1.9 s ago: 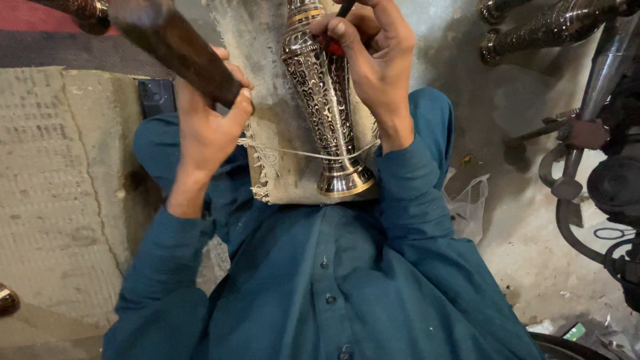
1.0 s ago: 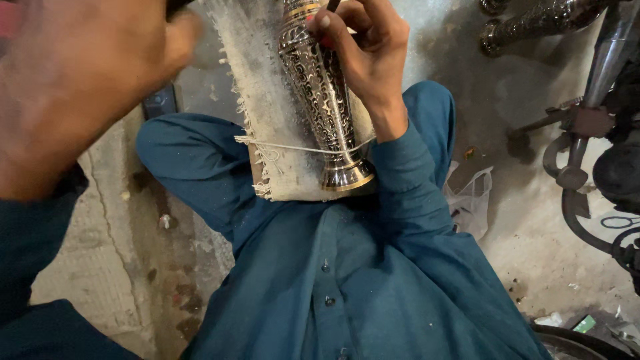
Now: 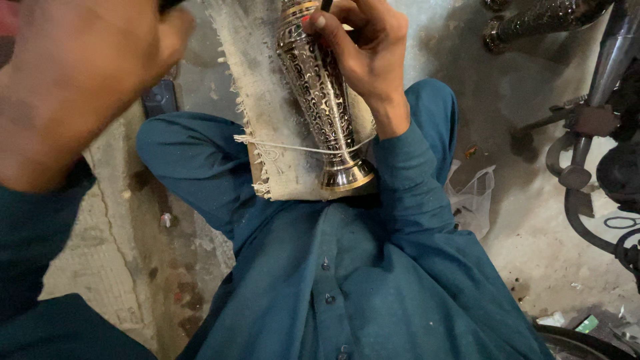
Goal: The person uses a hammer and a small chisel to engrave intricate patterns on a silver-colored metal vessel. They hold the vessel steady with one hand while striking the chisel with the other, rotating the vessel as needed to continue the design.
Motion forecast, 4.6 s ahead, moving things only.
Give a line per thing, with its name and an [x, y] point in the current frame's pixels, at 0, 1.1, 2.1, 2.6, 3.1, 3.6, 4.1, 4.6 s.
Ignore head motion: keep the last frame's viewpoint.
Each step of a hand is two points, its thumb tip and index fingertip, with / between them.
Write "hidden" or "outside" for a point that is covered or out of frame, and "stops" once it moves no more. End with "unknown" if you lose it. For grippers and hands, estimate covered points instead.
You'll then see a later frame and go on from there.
dark wooden mallet stick: [172, 4] hidden [194, 39] [176, 16] [197, 11] [181, 10] [205, 4] outside
small metal chisel: [326, 6] [327, 1] [318, 12] stops
left hand: [138, 10]/[138, 10] outside [204, 82]/[175, 9] [163, 47]/[149, 9] [150, 48]/[143, 25] [154, 41]/[145, 20] [149, 34]/[149, 9] [149, 25]/outside
right hand: [318, 16]/[320, 3] [321, 14]/outside [314, 29]/[313, 17] [314, 25]/[314, 20] [309, 30]/[313, 20] [312, 31]/[313, 4] stops

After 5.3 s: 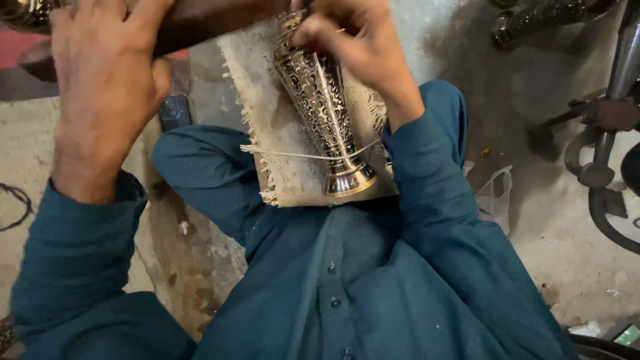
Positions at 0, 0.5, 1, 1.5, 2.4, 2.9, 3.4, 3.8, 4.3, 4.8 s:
dark wooden mallet stick: [205, 20] [163, 100] [203, 68] [205, 53] [212, 38] [184, 40] [205, 38] [200, 34] [200, 35] [162, 60]
small metal chisel: [306, 10] [316, 25] [308, 29] [306, 31] [303, 30] [305, 31] [308, 29] [312, 21] [292, 26] [294, 26]
left hand: [156, 54]/[158, 5] [244, 123]/[210, 100] [212, 107]/[178, 64] [176, 88]/[167, 51] [168, 70]/[165, 21] [167, 71]/[165, 24] [169, 68]/[165, 45] [179, 63]/[169, 33] [144, 56]/[149, 18] [186, 87]/[139, 29]
right hand: [310, 19]/[307, 13] [315, 44]/[309, 14] [308, 44]/[306, 34] [305, 45]/[308, 35] [306, 50]/[302, 33] [308, 48]/[304, 33] [312, 44]/[308, 30] [311, 37]/[314, 39] [297, 40]/[298, 35] unknown

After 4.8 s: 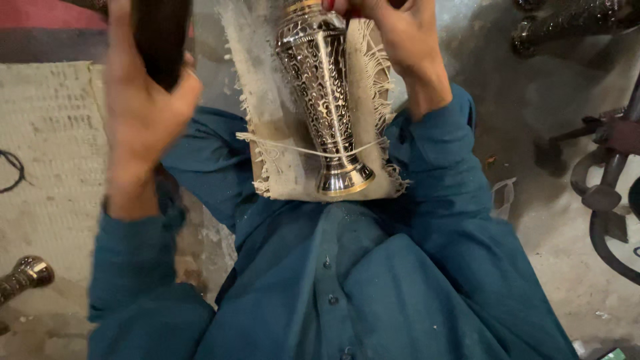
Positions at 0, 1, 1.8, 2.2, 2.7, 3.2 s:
dark wooden mallet stick: [162, 35] [172, 33] [181, 20] [181, 15] [226, 8] [214, 1]
left hand: [187, 66]/outside [192, 63]/outside [169, 60]/[162, 7] [165, 59]/[161, 7] [155, 42]/outside [149, 42]/outside

